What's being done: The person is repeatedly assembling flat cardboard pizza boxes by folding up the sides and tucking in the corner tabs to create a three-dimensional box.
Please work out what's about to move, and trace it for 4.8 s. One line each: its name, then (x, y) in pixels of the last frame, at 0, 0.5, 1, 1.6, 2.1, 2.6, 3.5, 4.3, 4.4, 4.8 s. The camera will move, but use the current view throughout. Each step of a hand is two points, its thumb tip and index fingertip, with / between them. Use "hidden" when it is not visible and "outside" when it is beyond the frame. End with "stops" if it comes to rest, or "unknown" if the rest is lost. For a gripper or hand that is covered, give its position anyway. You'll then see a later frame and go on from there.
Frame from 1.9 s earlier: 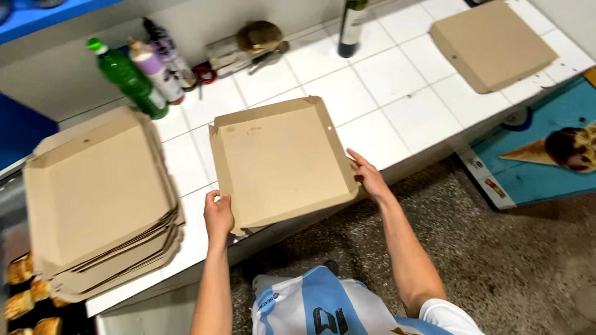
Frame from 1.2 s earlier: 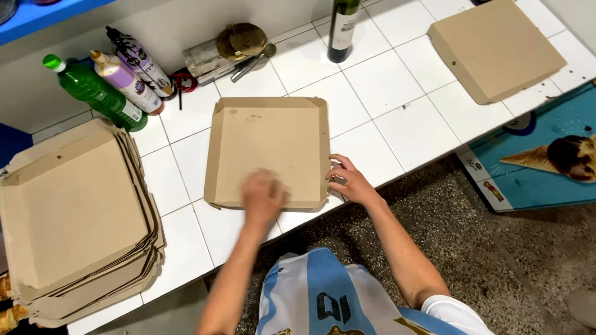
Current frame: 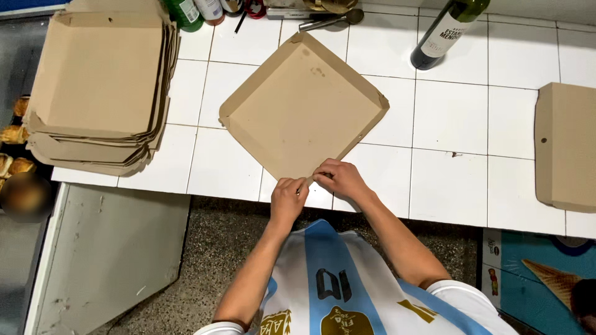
cardboard pizza box tray with grease stains: (304, 109) (302, 110) (301, 110) (298, 110) (289, 112) (291, 109) stops
left hand: (305, 183)/(305, 179) (308, 185)/(305, 176) (310, 188)/(307, 170) (312, 191)/(309, 173) (299, 199)/(296, 189) (297, 187)/(298, 188) (296, 181)/(293, 170) (294, 181)/(297, 179) (294, 182)/(298, 179) (295, 181)/(296, 167)
right hand: (315, 177)/(315, 174) (319, 180)/(317, 177) (320, 179)/(311, 171) (307, 186)/(311, 181) (316, 178)/(312, 175) (312, 172)/(309, 169) (309, 176)/(305, 168) stops

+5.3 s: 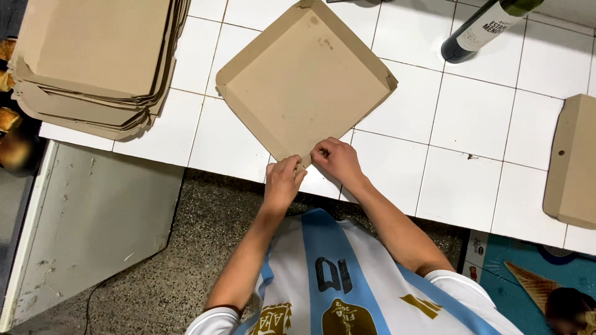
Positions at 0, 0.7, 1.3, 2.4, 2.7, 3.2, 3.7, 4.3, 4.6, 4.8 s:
cardboard pizza box tray with grease stains: (306, 84) (307, 83) (308, 81) (306, 83) (315, 84) (333, 88) stops
left hand: (306, 172)/(300, 161) (310, 166)/(309, 159) (315, 165)/(312, 143) (316, 169)/(313, 160) (283, 155)/(292, 148) (270, 149)/(270, 145) (280, 151)/(274, 151) (279, 151)/(273, 146) (273, 150)/(276, 133) (266, 137)/(276, 131)
right hand: (313, 153)/(316, 153) (313, 155)/(316, 154) (313, 155)/(311, 153) (316, 174)/(316, 158) (347, 164)/(353, 159) (306, 161)/(306, 148) (294, 154)/(294, 150) (294, 156)/(294, 152) (294, 159)/(294, 153) (303, 161)/(301, 157)

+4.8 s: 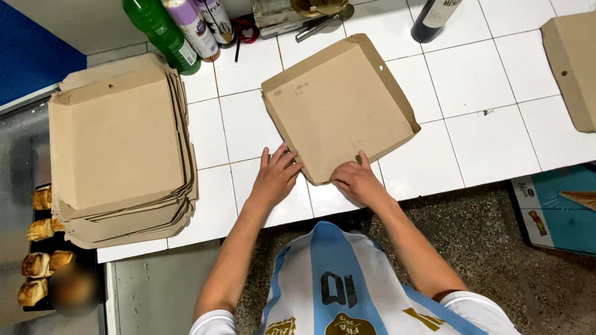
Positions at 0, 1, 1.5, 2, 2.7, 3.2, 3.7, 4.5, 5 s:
cardboard pizza box tray with grease stains: (340, 109) (347, 108) (347, 107) (346, 106) (349, 106) (349, 105) (351, 104) (354, 106) (357, 111)
left hand: (297, 176)/(303, 166) (298, 166)/(296, 165) (291, 171)/(292, 172) (295, 170)/(295, 169) (298, 165)/(300, 163) (299, 168)/(302, 165) (306, 168)/(308, 162) (314, 175)/(314, 169) (303, 166)/(310, 155)
right hand: (338, 182)/(334, 179) (355, 173)/(353, 161) (323, 163)/(323, 162) (324, 159)/(324, 158) (323, 163)/(322, 161) (323, 164)/(323, 162) (323, 164)/(324, 164) (346, 175)/(346, 170) (380, 183)/(377, 178)

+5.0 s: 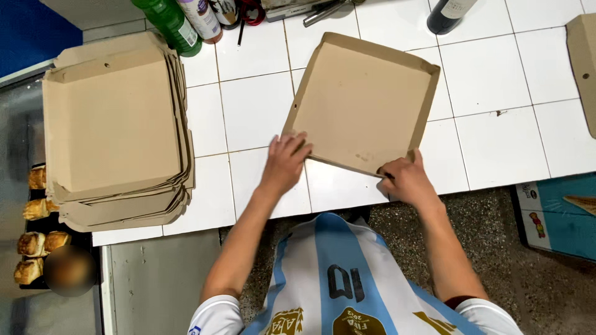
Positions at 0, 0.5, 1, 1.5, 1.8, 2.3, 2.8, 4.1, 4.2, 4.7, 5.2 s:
cardboard pizza box tray with grease stains: (364, 104) (364, 100) (363, 100) (363, 100) (365, 98) (367, 96) (368, 97) (412, 139) (441, 148) outside outside
left hand: (305, 160)/(313, 148) (312, 163)/(308, 161) (305, 167)/(305, 165) (313, 163)/(312, 162) (317, 162)/(315, 159) (319, 159)/(315, 155) (316, 155)/(305, 135) (347, 176)/(338, 168) (370, 183)/(361, 174) (500, 202)/(485, 191) (587, 154)/(572, 147)
right hand: (383, 181)/(380, 175) (334, 173)/(333, 164) (334, 156)/(333, 154) (332, 158)/(331, 156) (332, 159)/(331, 156) (334, 159)/(332, 155) (331, 165)/(329, 160) (471, 195)/(473, 187) (500, 209)/(502, 200) outside outside

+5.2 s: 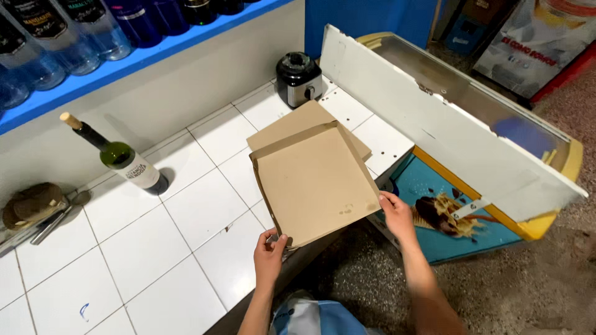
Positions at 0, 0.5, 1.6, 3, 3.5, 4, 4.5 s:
cardboard pizza box tray with grease stains: (315, 183) (309, 151) (307, 154) (312, 148) stops
left hand: (283, 237)/(278, 233) (297, 196)/(284, 194) (292, 207)/(288, 206) outside unknown
right hand: (381, 197)/(378, 193) (367, 148)/(365, 146) (361, 146)/(353, 141) (304, 298)/(318, 294) outside outside outside

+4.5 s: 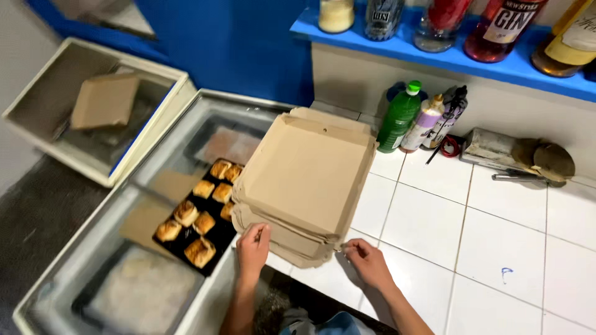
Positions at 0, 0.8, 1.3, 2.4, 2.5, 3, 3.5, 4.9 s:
cardboard pizza box blank with notched sides: (307, 174) (305, 172) (305, 173) (304, 166) (303, 163) (322, 180) (414, 281) (534, 292)
left hand: (267, 227)/(269, 228) (257, 174)/(253, 166) (256, 175)/(257, 165) (250, 166)/(253, 163) (248, 164)/(252, 162) (257, 177)/(261, 173) (332, 260)/(335, 252) outside
right hand: (349, 248)/(346, 250) (343, 210)/(362, 198) (342, 212)/(359, 200) (350, 197)/(359, 191) (348, 200)/(359, 190) (379, 244)/(395, 217) outside outside

